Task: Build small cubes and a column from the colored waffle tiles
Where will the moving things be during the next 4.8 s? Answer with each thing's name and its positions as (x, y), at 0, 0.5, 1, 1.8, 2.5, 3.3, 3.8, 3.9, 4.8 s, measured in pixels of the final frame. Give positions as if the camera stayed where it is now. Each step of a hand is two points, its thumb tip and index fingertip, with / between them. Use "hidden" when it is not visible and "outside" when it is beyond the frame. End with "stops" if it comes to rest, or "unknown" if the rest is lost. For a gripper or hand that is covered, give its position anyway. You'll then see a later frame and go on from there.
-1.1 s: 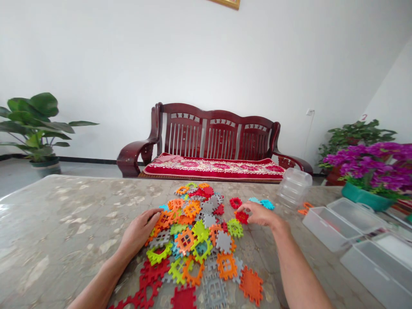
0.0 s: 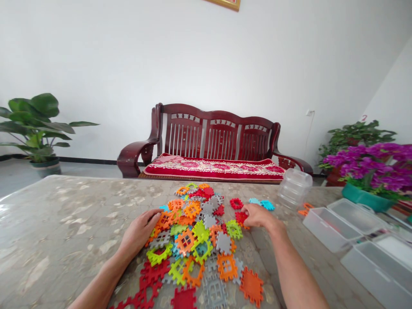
red cut-out waffle tile: (241, 217) (240, 199) (238, 201) (237, 202) (237, 202) (237, 202) (237, 202) (237, 202) hidden
solid red waffle tile: (218, 211) (218, 211) (218, 211) (218, 211) (218, 209) (219, 205) (234, 197) (238, 195) (237, 201)
right hand: (250, 224)/(242, 218) (239, 204)/(241, 203) (237, 202)/(242, 203) (230, 204)/(229, 203) (223, 214)/(220, 202) (221, 205)/(222, 198) (241, 196)/(240, 191) (245, 195)/(244, 192) (244, 199)/(244, 197)

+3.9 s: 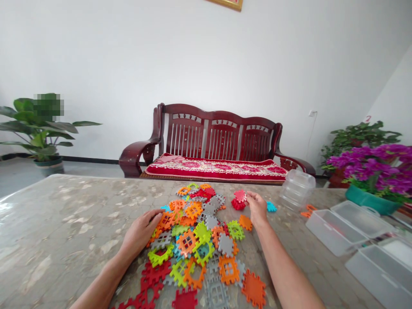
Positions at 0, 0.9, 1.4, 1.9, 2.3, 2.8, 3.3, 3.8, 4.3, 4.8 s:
red waffle tile with opening: (225, 228) (225, 228) (225, 228) (226, 228) (226, 227) (226, 230) (226, 230) (232, 217) (258, 221) (257, 219)
right hand: (247, 196)/(246, 193) (246, 200)/(246, 198) (233, 203)/(231, 202) (228, 229)/(223, 223) (229, 223)/(225, 220) (231, 229)/(225, 228) (229, 231)/(227, 228) (233, 216)/(227, 211) (260, 218)/(253, 213) (254, 224)/(253, 215)

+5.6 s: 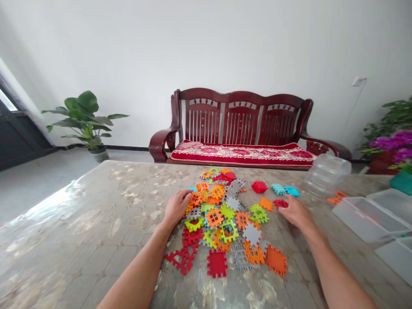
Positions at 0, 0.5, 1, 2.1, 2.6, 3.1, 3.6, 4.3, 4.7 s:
red waffle tile with opening: (281, 203) (266, 182) (259, 186) (259, 186) (259, 186) (259, 186) hidden hidden hidden
solid red waffle tile: (217, 263) (217, 263) (217, 263) (209, 251) (267, 196) (268, 200) (265, 184) (260, 185) (260, 185)
solid gray waffle tile: (252, 234) (252, 234) (252, 234) (252, 234) (252, 234) (252, 234) (252, 234) (252, 235) (248, 210)
orange arch-window waffle tile: (254, 252) (254, 252) (254, 252) (254, 252) (254, 252) (254, 252) (254, 252) (249, 251) (245, 230)
right hand: (280, 206)/(283, 195) (265, 185)/(269, 173) (251, 198)/(249, 194) (217, 255)/(215, 252) (271, 191)/(266, 193) (265, 203)/(267, 198) (262, 187)/(269, 180) (250, 251)/(246, 211) (245, 213)/(242, 202)

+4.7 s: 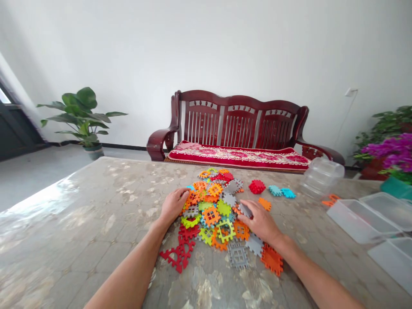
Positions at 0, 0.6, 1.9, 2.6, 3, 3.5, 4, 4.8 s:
solid red waffle tile: hidden hidden hidden (232, 213) (242, 235) (245, 241) (247, 237) (267, 208)
orange arch-window waffle tile: (241, 229) (256, 243) stops
left hand: (188, 192)/(191, 191) (193, 191)/(195, 186) (198, 191)/(193, 184) (216, 188)/(218, 190) (179, 196)/(177, 191) (181, 196)/(181, 190) stops
right hand: (242, 213)/(239, 202) (251, 206)/(247, 201) (248, 208)/(243, 202) (249, 208)/(244, 202) (243, 220)/(240, 210) (244, 232)/(241, 229) (247, 237)/(242, 229) (265, 211)/(264, 204)

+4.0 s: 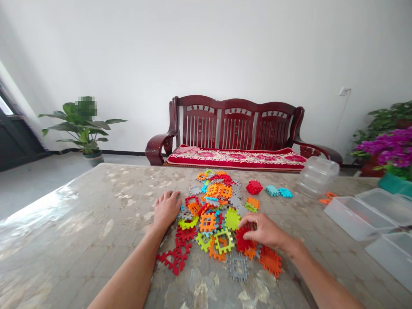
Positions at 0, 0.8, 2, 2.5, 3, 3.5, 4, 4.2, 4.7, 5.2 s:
solid red waffle tile: (244, 238) (265, 208) (260, 185) (255, 184) stops
right hand: (245, 238)/(239, 230) (263, 211)/(262, 204) (257, 187)/(263, 178) (256, 185)/(259, 178) (254, 208)/(247, 204) (262, 217)/(248, 203) (254, 208)/(248, 205) (259, 202)/(254, 198) (251, 204)/(247, 200) (225, 221)/(218, 222)

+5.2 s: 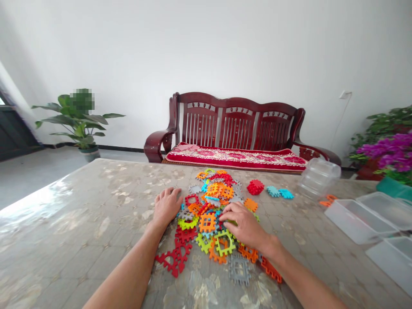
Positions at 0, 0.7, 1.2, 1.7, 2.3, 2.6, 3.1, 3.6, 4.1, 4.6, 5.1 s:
red arch-window waffle tile: (222, 219) (226, 214) (264, 196) (258, 212) (258, 208) (258, 205) (259, 181) (256, 183) stops
light blue waffle tile: (212, 200) (212, 200) (212, 200) (212, 200) (212, 200) (212, 200) (212, 200) (212, 200) (210, 201) (248, 192) (265, 204)
solid lime green waffle tile: (232, 224) (241, 234) stops
right hand: (226, 222)/(219, 222) (234, 210)/(228, 211) (264, 193)/(261, 194) (261, 211)/(255, 199) (262, 215)/(252, 202) (262, 211)/(255, 199) (259, 186)/(259, 179) (233, 194)/(226, 189) (214, 199)/(205, 201) (256, 192)/(250, 189) (269, 210)/(262, 200)

